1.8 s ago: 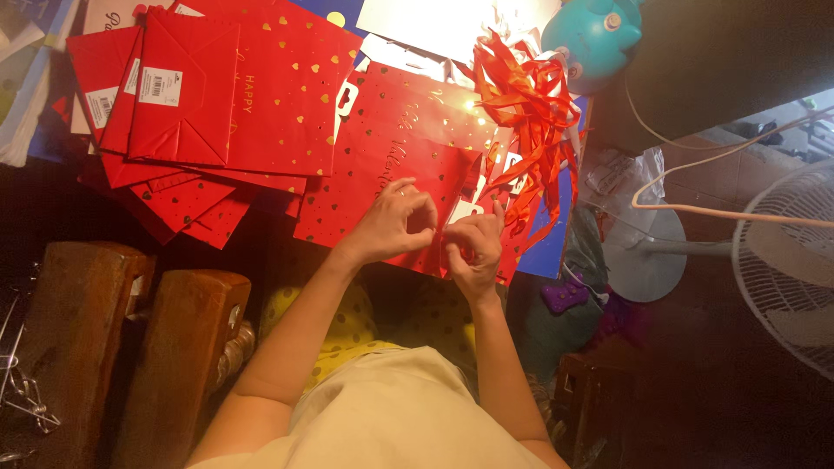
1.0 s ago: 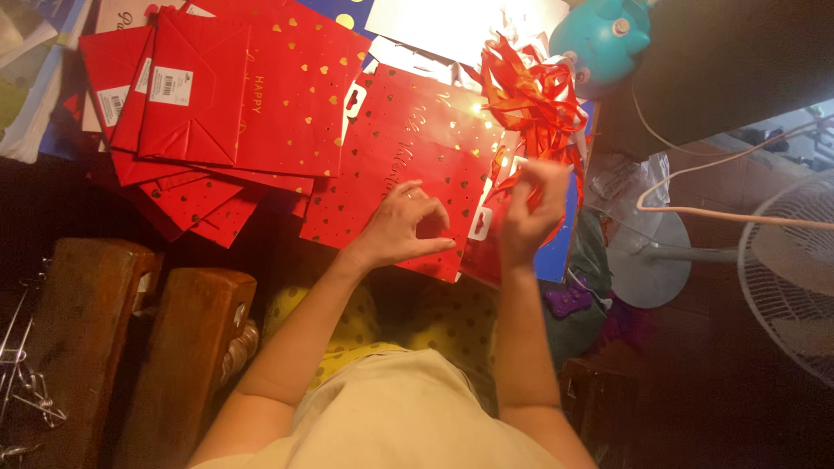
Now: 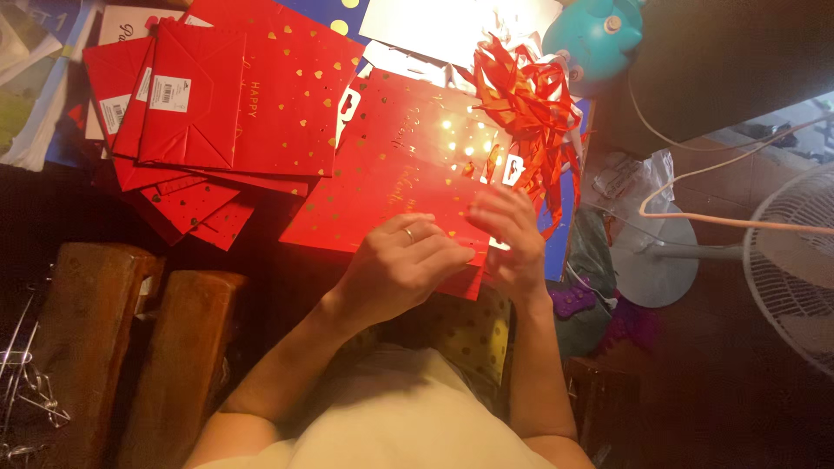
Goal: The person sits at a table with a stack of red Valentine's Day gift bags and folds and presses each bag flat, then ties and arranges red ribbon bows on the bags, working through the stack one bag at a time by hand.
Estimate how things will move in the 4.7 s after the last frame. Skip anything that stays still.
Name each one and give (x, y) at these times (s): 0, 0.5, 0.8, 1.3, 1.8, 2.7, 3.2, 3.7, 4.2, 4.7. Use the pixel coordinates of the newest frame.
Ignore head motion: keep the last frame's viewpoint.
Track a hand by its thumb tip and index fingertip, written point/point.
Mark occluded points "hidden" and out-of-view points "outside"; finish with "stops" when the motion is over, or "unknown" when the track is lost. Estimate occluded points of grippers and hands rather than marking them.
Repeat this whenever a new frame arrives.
red Valentine's gift bag with gold hearts: (394, 215) (427, 204) (413, 205) (410, 203) (407, 204) (405, 205) (407, 209) (408, 206) (404, 204) (394, 203)
red satin ribbon handle: hidden (494, 217) (479, 217) (467, 213) (450, 214) (436, 214) (443, 226) (452, 216) (443, 207) (438, 213)
left hand: (461, 260)/(463, 254) (465, 242)/(466, 234) (471, 230)/(464, 216) (473, 223)/(458, 218) (449, 223)/(440, 225) (430, 219)/(421, 217) (422, 237)/(416, 233) (459, 226)/(451, 209) (432, 199)/(428, 200) (450, 219)/(442, 210)
right hand: (489, 241)/(474, 215) (496, 225)/(499, 205) (491, 232)/(502, 201) (470, 217)/(494, 177) (460, 203)/(457, 210) (466, 214)/(464, 215) (492, 224)/(477, 215) (473, 213)/(473, 206) (470, 212)/(470, 205) (460, 214)/(459, 204)

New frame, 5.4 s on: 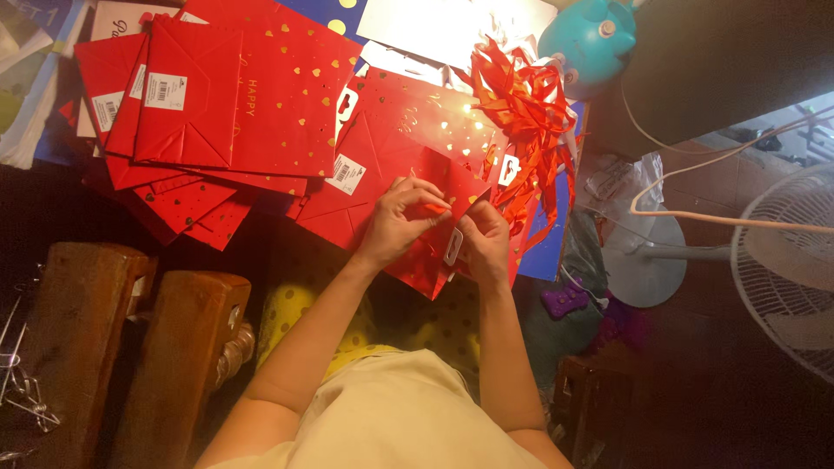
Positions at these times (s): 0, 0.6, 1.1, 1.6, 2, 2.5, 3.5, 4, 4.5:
red Valentine's gift bag with gold hearts: (391, 205) (392, 203) (391, 204) (391, 203) (392, 202) (400, 182) stops
red satin ribbon handle: (434, 208) (420, 211) (421, 199) (412, 213) (401, 188) (404, 179) stops
left hand: (449, 216)/(448, 204) (447, 209)/(441, 204) (447, 215)/(438, 202) (443, 203)/(434, 202) (419, 182)/(406, 162) (456, 244)/(448, 217) (455, 233)/(426, 219) (449, 226)/(428, 220) (451, 225)/(432, 222)
right hand: (461, 214)/(459, 211) (456, 213)/(456, 212) (456, 213)/(455, 214) (453, 211)/(455, 216) (462, 211)/(458, 212) (481, 184)/(484, 163) (443, 230)/(445, 224) (443, 231)/(447, 221) (449, 231)/(457, 220)

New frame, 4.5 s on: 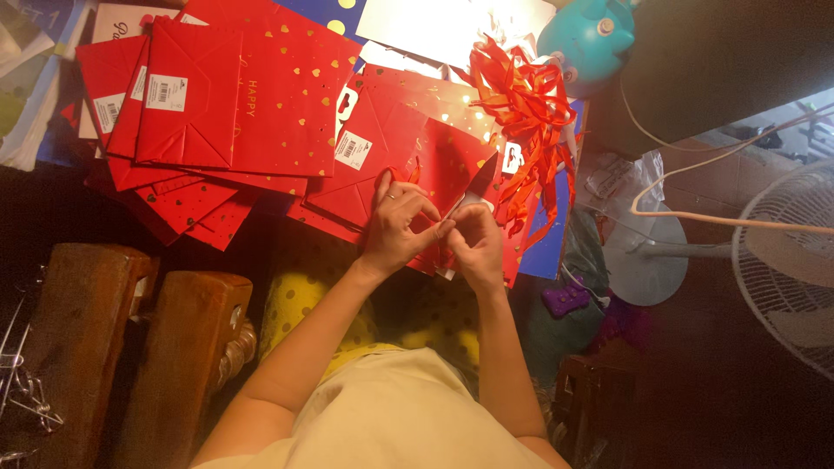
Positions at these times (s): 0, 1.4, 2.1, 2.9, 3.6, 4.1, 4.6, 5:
red satin ribbon handle: (405, 175) (413, 181) (451, 226) (463, 228) (464, 228) (473, 221) (481, 219) (500, 227)
right hand: (450, 230)/(457, 219) (441, 225)/(444, 220) (449, 232)/(450, 219) (458, 222)/(466, 207) (444, 223)/(450, 212) (445, 224)/(451, 212) (448, 222)/(457, 210) (472, 218)/(491, 199)

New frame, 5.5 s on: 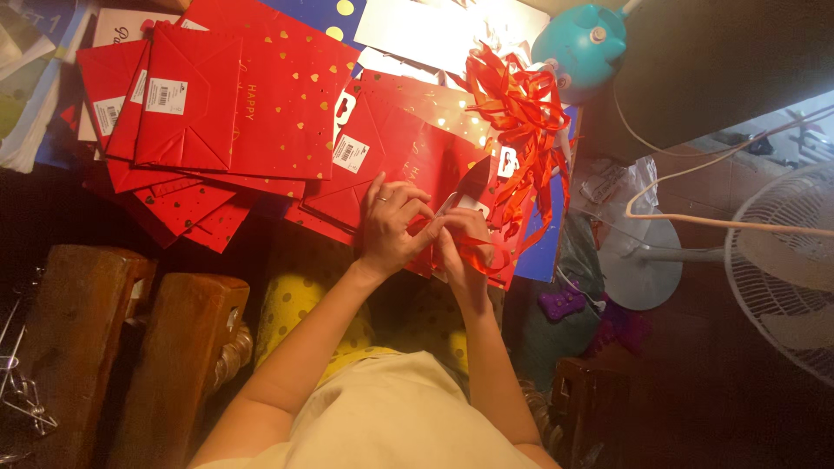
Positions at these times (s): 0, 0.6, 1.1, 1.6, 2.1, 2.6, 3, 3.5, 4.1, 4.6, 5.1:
red Valentine's gift bag with gold hearts: (395, 184) (397, 184) (398, 184) (397, 184) (395, 184) (396, 185) (396, 185) (395, 184) (396, 185) (418, 180) (346, 97)
red satin ribbon handle: (482, 254) (484, 254) (486, 253) (486, 256) (485, 260) (484, 261) (482, 263) (586, 165) hidden hidden hidden
left hand: (444, 221)/(427, 219) (444, 241)/(435, 221) (433, 232)/(436, 220) (429, 230)/(429, 226) (430, 229)/(425, 222) (426, 230)/(428, 223) (441, 238)/(427, 214) (431, 223)/(422, 216) (432, 229)/(423, 222) (438, 230)/(438, 223) (439, 273)/(442, 270)
right hand: (444, 230)/(444, 223) (447, 225)/(449, 224) (447, 225)/(451, 224) (445, 228)/(447, 223) (445, 229)/(446, 223) (447, 228)/(445, 220) (446, 231)/(443, 220) (538, 130)/(539, 118) (485, 202)/(491, 187) (473, 224)/(477, 205) (433, 158)/(430, 156)

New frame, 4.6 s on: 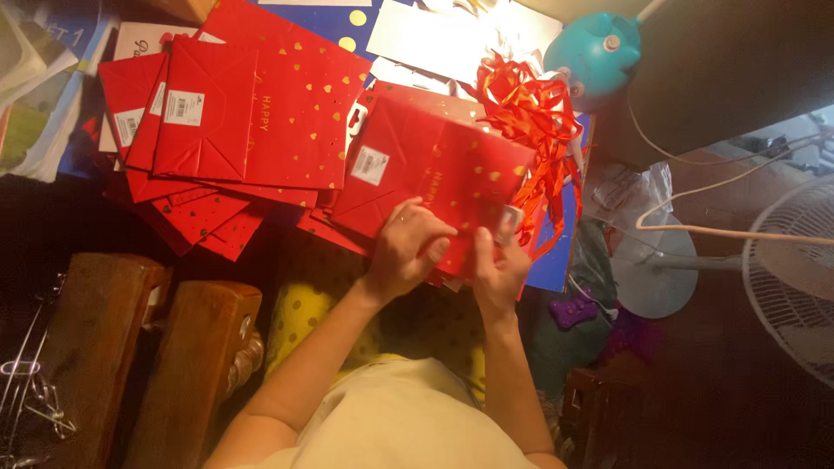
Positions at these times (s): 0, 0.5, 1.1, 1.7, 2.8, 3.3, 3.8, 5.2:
red Valentine's gift bag with gold hearts: (429, 189) (358, 106) (274, 100) stops
red Valentine's gift bag with gold hearts: (439, 106) (439, 106) (439, 106) (439, 106) (408, 211) (408, 211) (402, 214) (391, 214)
red satin ribbon handle: hidden hidden (459, 187) (459, 187) (450, 224) (448, 218) (436, 227) (446, 207)
left hand: (448, 239)/(448, 231) (449, 282)/(452, 279) (455, 209)/(450, 169) (446, 234)/(432, 185) (457, 222)/(447, 220) (442, 223)/(440, 225) (431, 217)/(429, 217) (454, 215)/(452, 192)
right hand: (483, 231)/(487, 213) (443, 166)/(440, 163) (472, 223)/(481, 199) (454, 206)/(477, 183) (474, 226)/(476, 203) (456, 219)/(459, 213) (459, 231)/(459, 217) (458, 221)/(453, 212)

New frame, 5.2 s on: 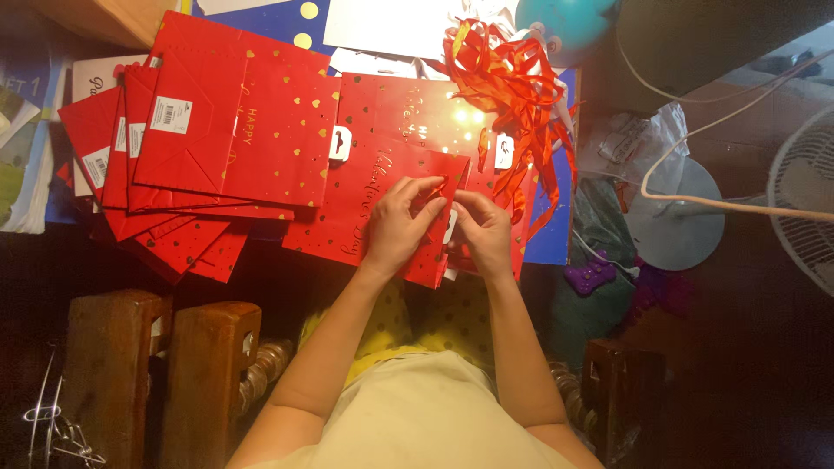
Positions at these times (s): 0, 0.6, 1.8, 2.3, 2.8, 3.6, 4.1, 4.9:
red Valentine's gift bag with gold hearts: (377, 211) (380, 209) (376, 206) (374, 209) (370, 205) (366, 203) stops
red satin ribbon handle: (435, 193) (432, 196) (420, 212) (420, 212) (409, 205) (407, 183) (396, 189) (397, 182)
left hand: (446, 199)/(441, 176) (428, 188)/(428, 176) (417, 184)/(417, 185) (438, 200)/(436, 186) (427, 194)/(420, 187) (416, 258)/(436, 255) (414, 242)/(407, 239) (425, 247)/(404, 240)
right hand: (454, 204)/(448, 195) (457, 201)/(448, 191) (451, 200)/(442, 194) (451, 200)/(443, 195) (443, 200)/(439, 193) (442, 206)/(436, 193) (435, 227)/(434, 207) (426, 245)/(428, 234)

